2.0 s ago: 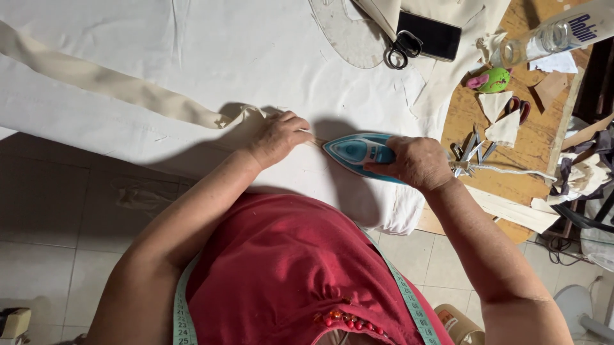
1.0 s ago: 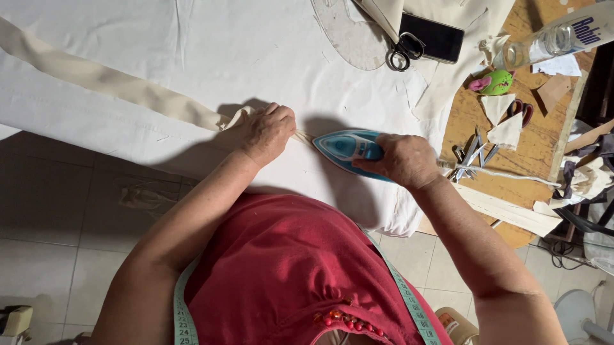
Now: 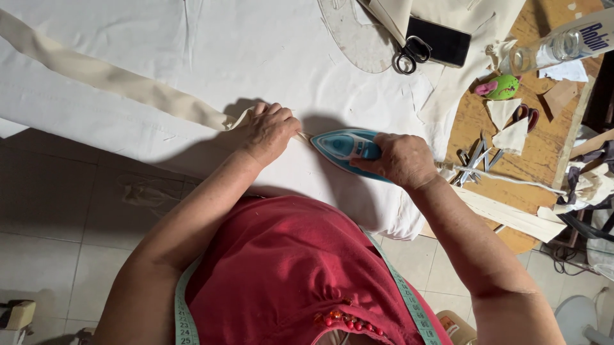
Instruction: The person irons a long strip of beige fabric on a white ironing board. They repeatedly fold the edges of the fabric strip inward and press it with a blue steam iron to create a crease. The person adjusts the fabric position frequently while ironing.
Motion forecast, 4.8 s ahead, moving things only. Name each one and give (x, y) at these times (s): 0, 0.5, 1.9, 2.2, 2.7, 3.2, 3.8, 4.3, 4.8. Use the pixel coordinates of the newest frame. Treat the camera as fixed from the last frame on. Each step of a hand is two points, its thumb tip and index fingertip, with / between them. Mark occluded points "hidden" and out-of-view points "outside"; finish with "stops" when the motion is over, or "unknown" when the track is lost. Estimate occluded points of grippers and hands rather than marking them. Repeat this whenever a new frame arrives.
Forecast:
blue steam iron: (357, 152) (355, 151) (335, 145) (332, 145) (333, 145) (328, 142) (322, 138) (321, 133) (311, 129)
long beige fabric strip: (286, 126) (284, 124) (269, 121) (267, 122) (271, 123) (270, 122) (264, 118) (263, 118) (257, 115)
left hand: (297, 131)/(298, 129) (295, 130)/(295, 126) (228, 101)/(228, 100) (237, 108)/(242, 104) (269, 116)/(268, 121) (263, 117)/(262, 114) (253, 114)/(255, 111) (252, 112)/(251, 112) (249, 112)/(250, 109)
right hand: (356, 166)/(383, 157) (352, 164)/(379, 156) (328, 154)/(355, 145) (328, 153)/(353, 144) (328, 155)/(354, 146) (323, 153)/(349, 142) (315, 145)/(340, 134) (313, 140)/(338, 129) (305, 137)/(330, 126)

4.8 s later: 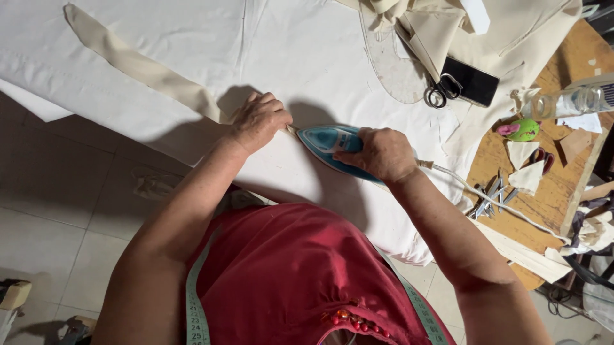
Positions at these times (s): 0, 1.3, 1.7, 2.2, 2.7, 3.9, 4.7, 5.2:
blue steam iron: (342, 149) (361, 168) (353, 163) (363, 135) (420, 108) (429, 113) stops
long beige fabric strip: (293, 129) (299, 136) (298, 135) (306, 139) (310, 144) (346, 161) (352, 151) (356, 155)
left hand: (285, 126)/(287, 123) (279, 120)/(278, 123) (278, 121)/(278, 123) (277, 122)/(276, 123) (277, 123)/(275, 123) (352, 162)/(349, 165) (343, 149)/(340, 143) (261, 100)/(261, 95)
right hand: (341, 157)/(364, 149) (354, 173)/(380, 168) (347, 169)/(372, 164) (360, 138)/(381, 140) (424, 131)/(436, 118) (450, 200)/(456, 189) (381, 170)/(382, 169) (382, 168)/(382, 169)

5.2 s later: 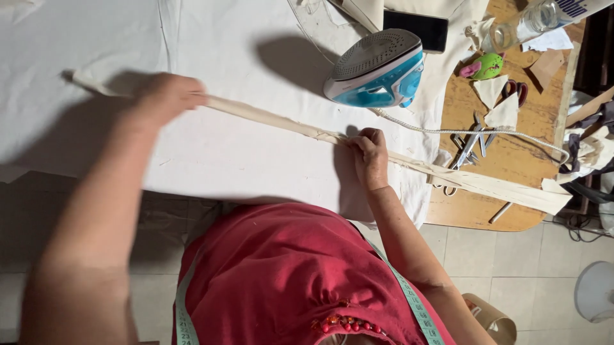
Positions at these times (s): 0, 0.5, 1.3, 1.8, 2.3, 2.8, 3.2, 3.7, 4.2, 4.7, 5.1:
left hand: (206, 103)/(205, 98) (50, 66)/(48, 53) (307, 122)/(302, 129) (309, 123)/(311, 124) (326, 131)/(320, 136) (302, 124)/(299, 131) (304, 123)/(307, 129) (308, 127)/(308, 134) (307, 126)/(302, 134) (314, 141)/(310, 147) (316, 154)/(325, 139)
right hand: (351, 140)/(350, 141) (351, 139)/(354, 137) (344, 137)/(345, 138) (337, 138)/(345, 141) (333, 139)/(339, 138) (335, 140)/(334, 137) (337, 146)/(330, 137) (339, 149)/(330, 140) (339, 150)/(330, 137) (337, 153)/(329, 141) (338, 163)/(331, 140)

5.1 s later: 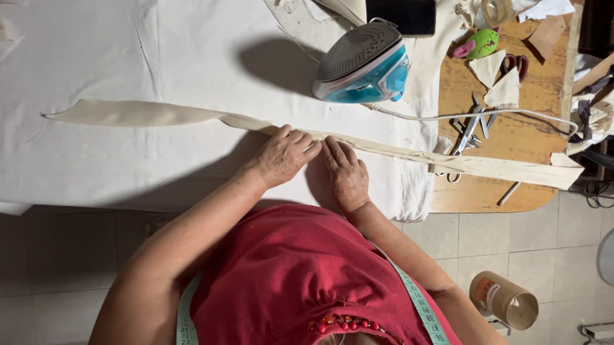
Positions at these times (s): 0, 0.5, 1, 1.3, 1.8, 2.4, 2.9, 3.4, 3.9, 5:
blue steam iron: (364, 65) (364, 65) (364, 65) (364, 64) (427, 168) (407, 182) (412, 182) (413, 181) (408, 175) (376, 155)
long beige fabric strip: (317, 137) (314, 136) (313, 135) (311, 136) (307, 134) (298, 133) stops
left hand: (308, 159)/(315, 143) (324, 172)/(322, 138) stops
right hand: (332, 165)/(322, 143) (356, 163)/(350, 145) (388, 154)/(386, 135) (369, 110)/(395, 77) (419, 173)/(452, 162) (399, 182)/(428, 182) (405, 180)/(431, 180) (406, 177)/(431, 179) (402, 172)/(426, 173) (371, 159)/(397, 148)

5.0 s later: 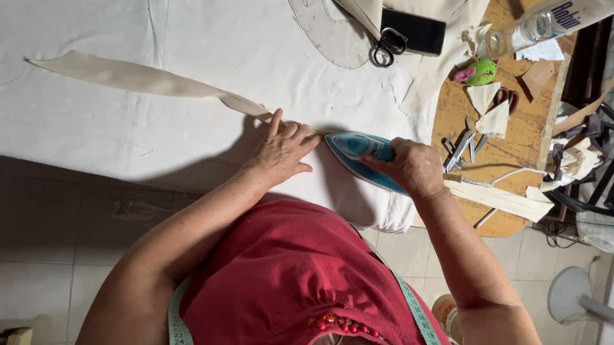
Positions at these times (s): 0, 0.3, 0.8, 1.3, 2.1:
blue steam iron: (369, 159) (365, 156) (356, 148) (349, 145) (333, 140)
long beige fabric strip: (295, 125) (294, 124) (296, 125) (291, 127) (280, 123)
left hand: (310, 169)/(317, 137) (303, 162)/(312, 138) (289, 143)/(299, 140) (271, 118)/(264, 118) (218, 104)/(225, 110)
right hand: (365, 162)/(391, 155) (361, 159)/(387, 151) (352, 152)/(377, 142) (346, 153)/(370, 139) (326, 143)/(359, 135)

